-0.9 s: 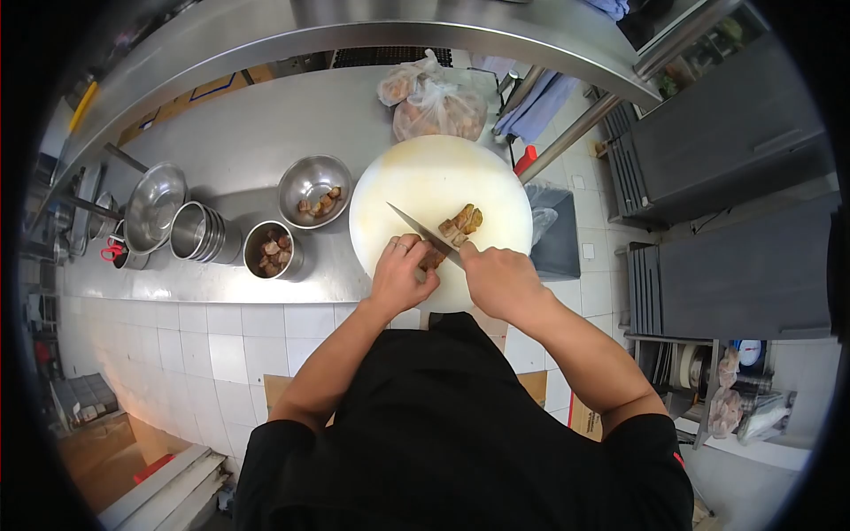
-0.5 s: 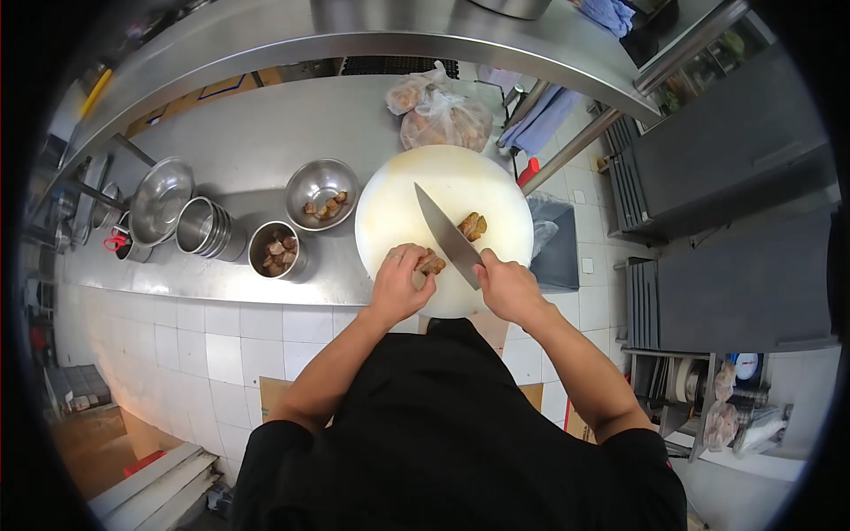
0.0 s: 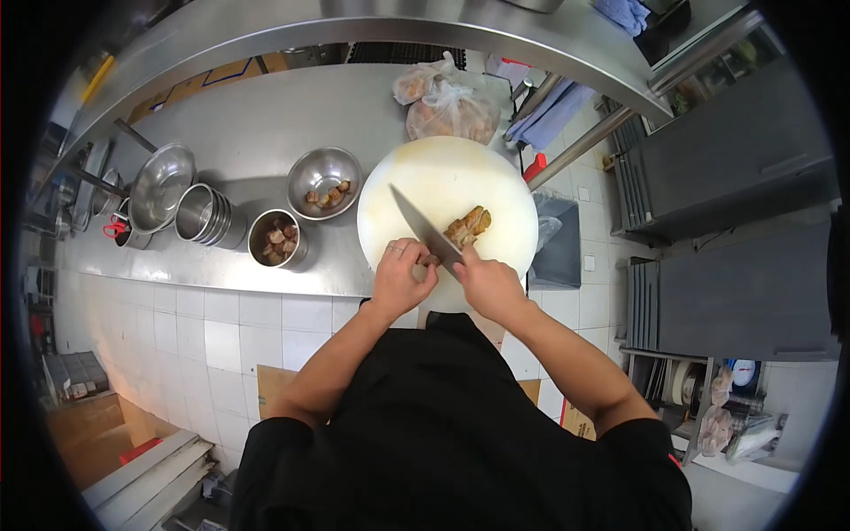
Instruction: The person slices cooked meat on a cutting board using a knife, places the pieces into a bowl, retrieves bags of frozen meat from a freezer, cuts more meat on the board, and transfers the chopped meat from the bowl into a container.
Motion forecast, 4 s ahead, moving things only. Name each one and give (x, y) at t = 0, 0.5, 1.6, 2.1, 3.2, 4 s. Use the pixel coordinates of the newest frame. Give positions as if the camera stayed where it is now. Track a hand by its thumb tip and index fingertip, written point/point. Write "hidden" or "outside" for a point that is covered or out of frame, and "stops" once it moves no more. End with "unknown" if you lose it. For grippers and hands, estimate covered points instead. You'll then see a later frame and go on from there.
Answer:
kitchen knife with wooden handle: (434, 239) (498, 252) (451, 196) (430, 198) (430, 198) hidden
small steel cup of meat: (276, 239) (276, 239) (276, 239) (276, 239) (221, 301) (124, 297)
cooked meat pieces: (429, 259) (465, 236) (328, 185) (306, 191) hidden hidden
left hand: (428, 266)/(423, 252) (476, 243)/(469, 203) (343, 188)/(338, 179) (311, 189)/(313, 183) (197, 322)/(202, 311) (130, 301)/(136, 306)
right hand: (466, 270)/(471, 264) (501, 262)/(498, 267) (456, 236)/(466, 211) (335, 257)/(330, 227) (228, 293)/(232, 300) (111, 286)/(111, 299)

